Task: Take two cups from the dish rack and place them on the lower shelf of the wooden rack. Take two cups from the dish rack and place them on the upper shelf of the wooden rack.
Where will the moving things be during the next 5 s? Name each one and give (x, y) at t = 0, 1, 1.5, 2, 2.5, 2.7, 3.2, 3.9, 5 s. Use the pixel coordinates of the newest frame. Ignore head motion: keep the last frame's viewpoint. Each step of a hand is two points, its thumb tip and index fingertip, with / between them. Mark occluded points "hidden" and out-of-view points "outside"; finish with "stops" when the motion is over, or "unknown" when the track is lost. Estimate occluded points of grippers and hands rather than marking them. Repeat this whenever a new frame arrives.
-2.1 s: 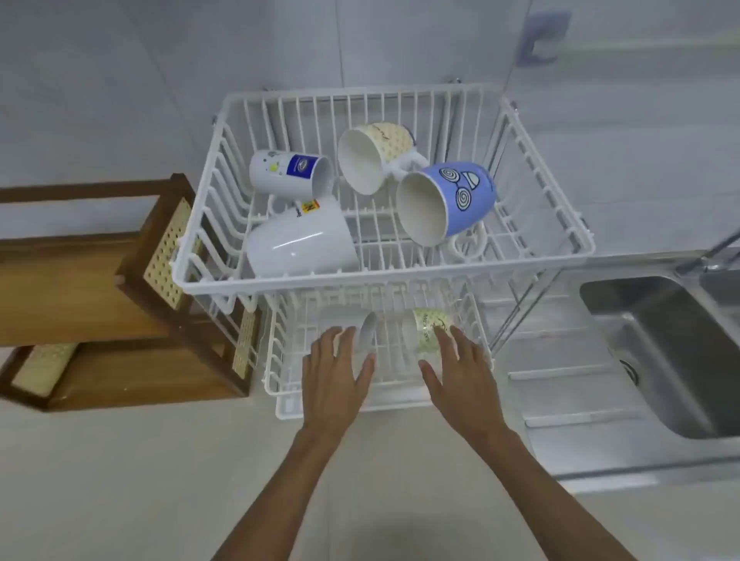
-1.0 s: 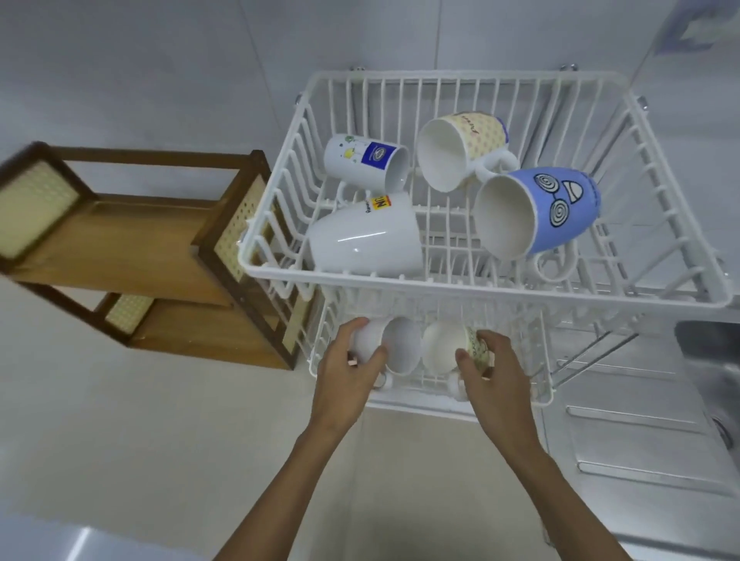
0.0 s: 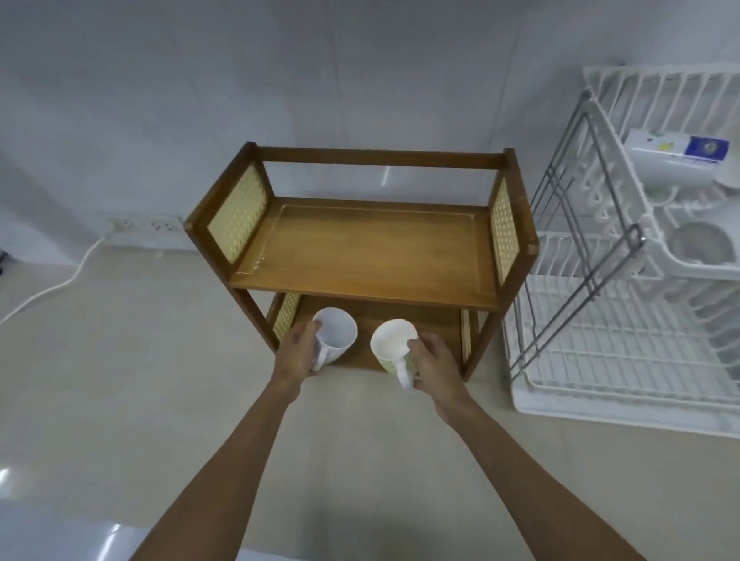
small white cup with yellow label: (332, 334) (321, 325) (317, 320) stops
small green-patterned cup: (395, 347) (372, 327) stops
large white Jotun mug: (708, 239) (708, 239) (708, 239) (708, 239) outside outside outside (616, 108) (286, 200)
blue mug with cartoon face: outside outside outside outside outside outside outside outside (374, 224)
left hand: (318, 321)/(322, 326) (304, 298)/(305, 303) (381, 345)/(368, 323) outside outside outside outside outside/(677, 14) (319, 193)/(254, 169)
right hand: (411, 340)/(413, 335) (386, 321)/(385, 320) (458, 353)/(456, 325) outside outside outside outside outside (385, 192)/(388, 207)

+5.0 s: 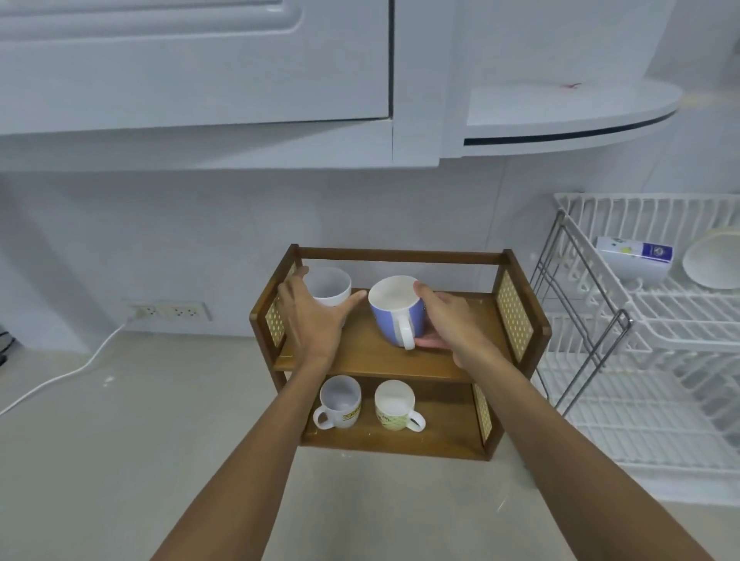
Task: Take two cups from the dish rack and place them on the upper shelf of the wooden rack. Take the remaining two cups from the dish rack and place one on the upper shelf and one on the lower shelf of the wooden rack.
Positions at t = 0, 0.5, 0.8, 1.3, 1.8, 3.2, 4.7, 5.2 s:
slim white mug with blue logo: (635, 259) (635, 259) (635, 259) (635, 259) (635, 259) (719, 199) (476, 305) (469, 306)
cream dotted cup: (713, 259) (713, 259) (713, 259) (713, 259) (713, 259) outside (467, 446) (462, 427)
left hand: (364, 286)/(306, 266) (360, 309)/(304, 275) (353, 316)/(296, 284) (489, 277)/(455, 238) (719, 258)/(674, 225) (730, 181)/(694, 179) (464, 286)/(459, 296) (464, 295)/(464, 317)
right hand: (417, 284)/(417, 295) (425, 285)/(423, 294) (426, 288)/(424, 299) (565, 268)/(553, 264) outside outside (479, 442)/(479, 451) (480, 424)/(467, 435)

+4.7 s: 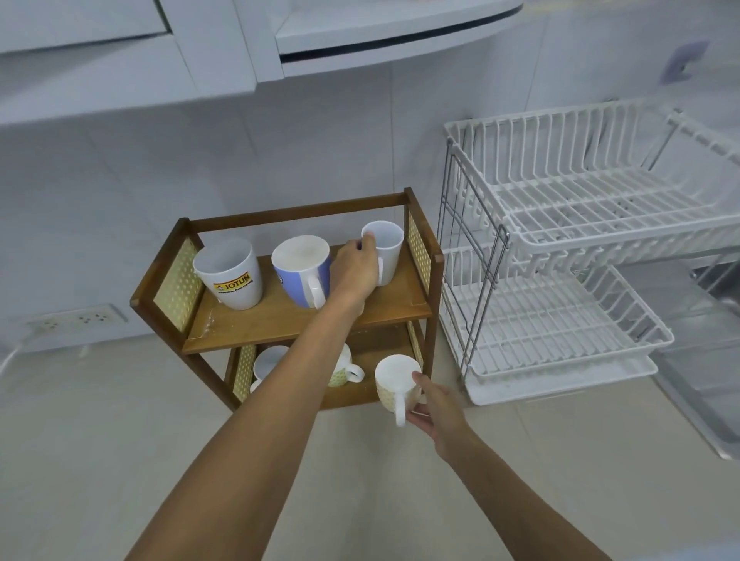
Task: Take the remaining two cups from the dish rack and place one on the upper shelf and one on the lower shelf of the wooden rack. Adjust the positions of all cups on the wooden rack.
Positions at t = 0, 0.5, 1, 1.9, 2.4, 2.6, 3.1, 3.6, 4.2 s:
cream dotted cup: (398, 384) (394, 369) (390, 359) (385, 355) stops
left hand: (365, 232)/(367, 243) (365, 240)/(372, 263) (374, 252)/(369, 259) (293, 309)/(305, 304) (167, 236)/(196, 240) (196, 223)/(208, 231) (156, 250)/(195, 260) (155, 251)/(186, 254) (211, 271)/(230, 255)
right hand: (409, 378)/(411, 386) (411, 361)/(404, 375) (397, 371)/(400, 371) (348, 363)/(355, 331) (216, 317)/(227, 283) (223, 319)/(240, 282) (240, 304)/(244, 265) (239, 305)/(249, 265) (292, 282)/(300, 236)

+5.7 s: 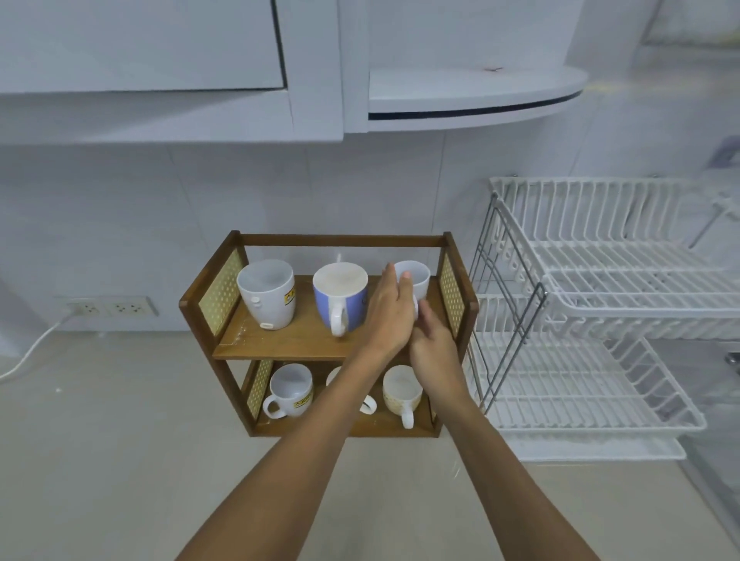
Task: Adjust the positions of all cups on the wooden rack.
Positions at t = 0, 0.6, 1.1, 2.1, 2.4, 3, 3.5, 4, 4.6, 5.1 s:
left hand: (407, 273)/(392, 262) (409, 279)/(398, 265) (281, 415)/(280, 395) (283, 418)/(283, 393) (282, 415)/(279, 389) (336, 402)/(330, 379) (335, 397)/(337, 383) (338, 394)/(337, 369) (390, 399)/(396, 384) (397, 394)/(396, 374)
right hand: (411, 328)/(406, 295) (418, 339)/(422, 300) (345, 452)/(345, 413) (294, 397)/(294, 376) (304, 406)/(302, 384) (359, 441)/(363, 405) (350, 446)/(355, 407) (362, 445)/(362, 404) (406, 442)/(415, 404) (404, 421)/(413, 391)

